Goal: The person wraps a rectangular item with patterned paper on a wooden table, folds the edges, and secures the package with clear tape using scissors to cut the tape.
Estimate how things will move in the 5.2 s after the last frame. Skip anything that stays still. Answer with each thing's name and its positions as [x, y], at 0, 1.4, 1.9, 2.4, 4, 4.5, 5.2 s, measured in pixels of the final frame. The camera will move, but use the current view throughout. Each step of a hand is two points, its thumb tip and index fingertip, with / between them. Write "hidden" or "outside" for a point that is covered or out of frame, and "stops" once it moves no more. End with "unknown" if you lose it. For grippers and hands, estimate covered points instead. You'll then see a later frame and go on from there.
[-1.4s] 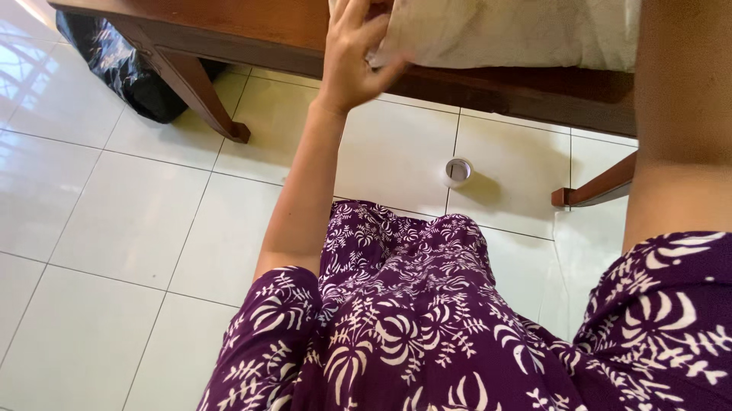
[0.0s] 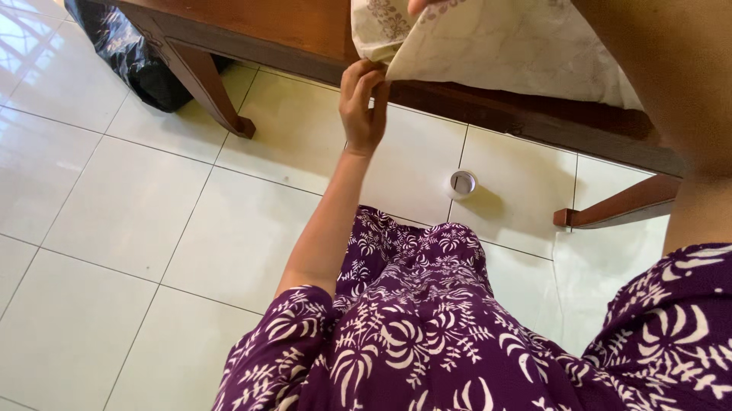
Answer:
large package in pale patterned wrapping paper: [492, 43] [496, 42] [508, 39] [494, 18] outside outside outside
left hand: [387, 79]/[382, 75] [402, 60]/[401, 43] outside outside outside/[391, 15] outside outside

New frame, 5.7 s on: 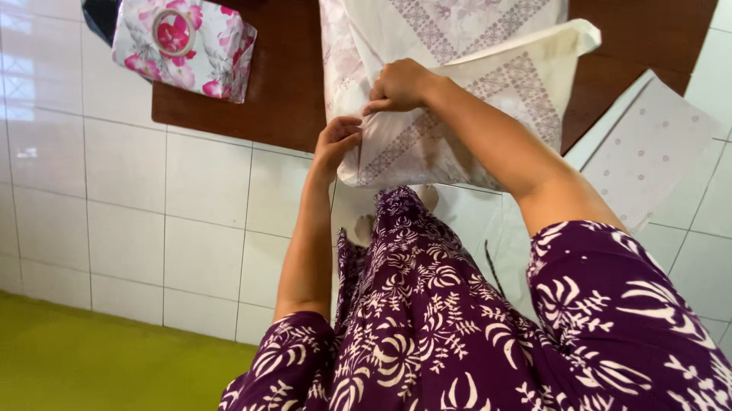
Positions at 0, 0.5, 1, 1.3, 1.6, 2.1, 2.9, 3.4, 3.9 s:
large package in pale patterned wrapping paper: [452, 63] [454, 86] [437, 103] [450, 106] [446, 89] [456, 57] [456, 44] [452, 12] [450, 16]
left hand: [361, 137]/[362, 127] [367, 136]/[364, 129] [365, 123]/[361, 127] [361, 119]/[359, 123] [367, 124]/[363, 125] [482, 96]/[472, 63] [474, 88]/[464, 56] [472, 87]/[465, 52] [473, 78]/[464, 42]
right hand: [368, 112]/[390, 106] [363, 101]/[388, 96] [485, 117]/[510, 104] [538, 129]/[549, 140] [546, 88]/[547, 108] [540, 84]/[538, 105] outside outside outside

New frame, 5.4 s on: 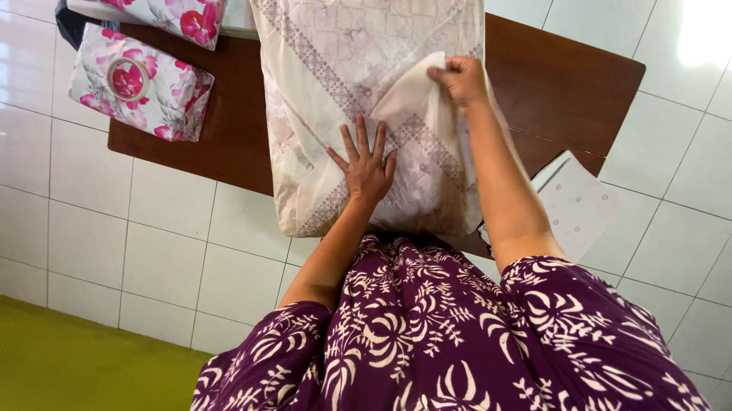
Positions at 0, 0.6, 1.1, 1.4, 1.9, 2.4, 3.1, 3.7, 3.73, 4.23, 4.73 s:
large package in pale patterned wrapping paper: [372, 103] [378, 108] [378, 107] [376, 110] [377, 129] [381, 116] [369, 108] [364, 109] [363, 111] [364, 106] [357, 118]
left hand: [393, 152]/[383, 123] [394, 155]/[383, 125] [390, 146]/[378, 117] [380, 126]/[368, 99] [368, 116]/[366, 113] [388, 115]/[390, 94] [423, 128]/[415, 91] [419, 130]/[415, 95] [417, 132]/[414, 97] [418, 123]/[415, 89] [420, 121]/[414, 91]
right hand: [436, 73]/[440, 76] [447, 60]/[446, 59] [448, 74]/[466, 54] [434, 95]/[443, 98] [437, 94]/[441, 97] [428, 87]/[437, 101] [417, 74]/[420, 44] [423, 92]/[441, 61] [412, 110]/[429, 79] [477, 212]/[487, 207] [452, 223]/[466, 219]

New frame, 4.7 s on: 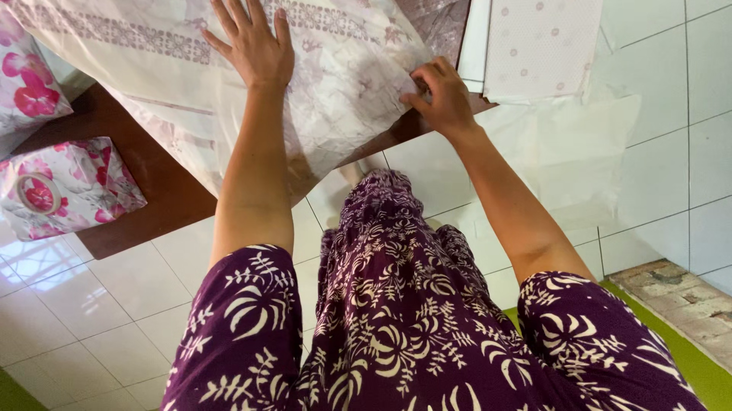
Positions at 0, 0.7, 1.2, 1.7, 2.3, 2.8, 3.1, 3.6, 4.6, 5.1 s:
large package in pale patterned wrapping paper: [263, 74] [258, 71] [263, 75] [268, 80] [254, 115] [254, 115] [254, 115] [231, 100] [265, 73] [290, 102]
wide roll of clear tape: hidden hidden hidden hidden hidden [372, 119] [376, 160] [352, 204] outside outside
right hand: [404, 96]/[417, 81] [401, 60]/[401, 44] unknown

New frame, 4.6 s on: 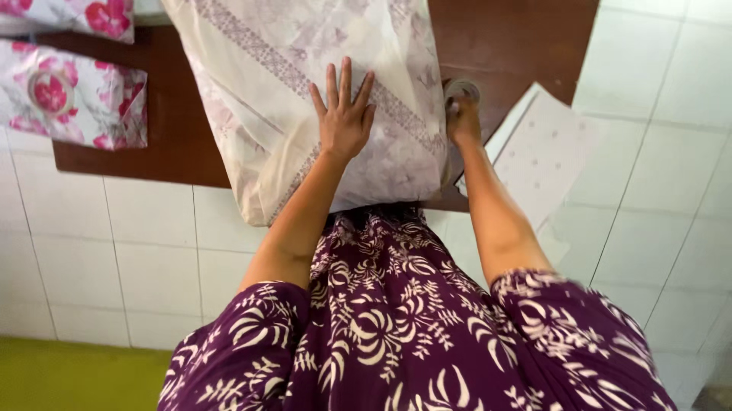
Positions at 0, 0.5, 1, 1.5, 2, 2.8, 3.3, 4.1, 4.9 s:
large package in pale patterned wrapping paper: [326, 86] [328, 117] [327, 102] [317, 66] [303, 48] [312, 42] [304, 45] [295, 64] [286, 49]
wide roll of clear tape: [461, 95] [459, 68] [459, 68] [459, 68] [459, 68] [456, 72] [478, 24] [369, 25] [344, 6]
left hand: [371, 102]/[368, 69] [352, 97]/[335, 69] [324, 73]/[308, 65] [317, 72]/[315, 55] [362, 69]/[345, 33] [376, 55]/[362, 22] [370, 56]/[362, 23] [350, 26]/[351, 4] [341, 18]/[338, 7]

